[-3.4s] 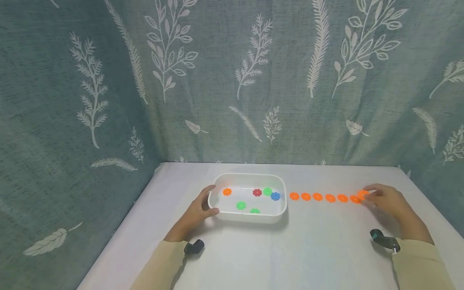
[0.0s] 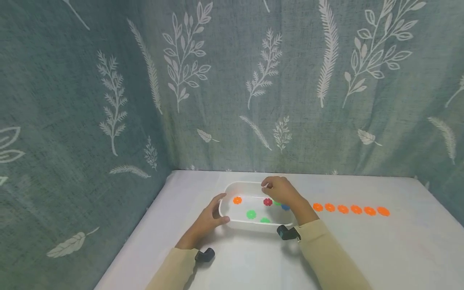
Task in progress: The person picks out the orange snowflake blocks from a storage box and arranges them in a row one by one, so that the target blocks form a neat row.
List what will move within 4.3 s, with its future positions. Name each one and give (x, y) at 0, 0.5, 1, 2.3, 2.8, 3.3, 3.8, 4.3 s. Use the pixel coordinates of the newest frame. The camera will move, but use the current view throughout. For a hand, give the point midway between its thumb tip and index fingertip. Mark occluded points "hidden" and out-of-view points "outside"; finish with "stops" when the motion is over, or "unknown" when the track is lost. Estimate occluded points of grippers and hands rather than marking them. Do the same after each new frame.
orange snowflake block: (237, 200) (237, 200) (237, 200) (242, 205) (243, 206) (251, 201) (262, 197) (277, 192)
right hand: (256, 188) (237, 196) (234, 202) (237, 205) (236, 206) (246, 200) (256, 196) (271, 191)

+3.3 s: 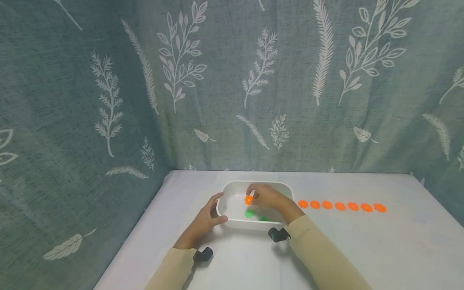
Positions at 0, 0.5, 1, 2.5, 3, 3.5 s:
orange snowflake block: (249, 200) (259, 196) (274, 190) (322, 195) (338, 197) (352, 199)
right hand: (243, 199) (253, 195) (268, 190) (315, 196) (331, 197) (345, 199)

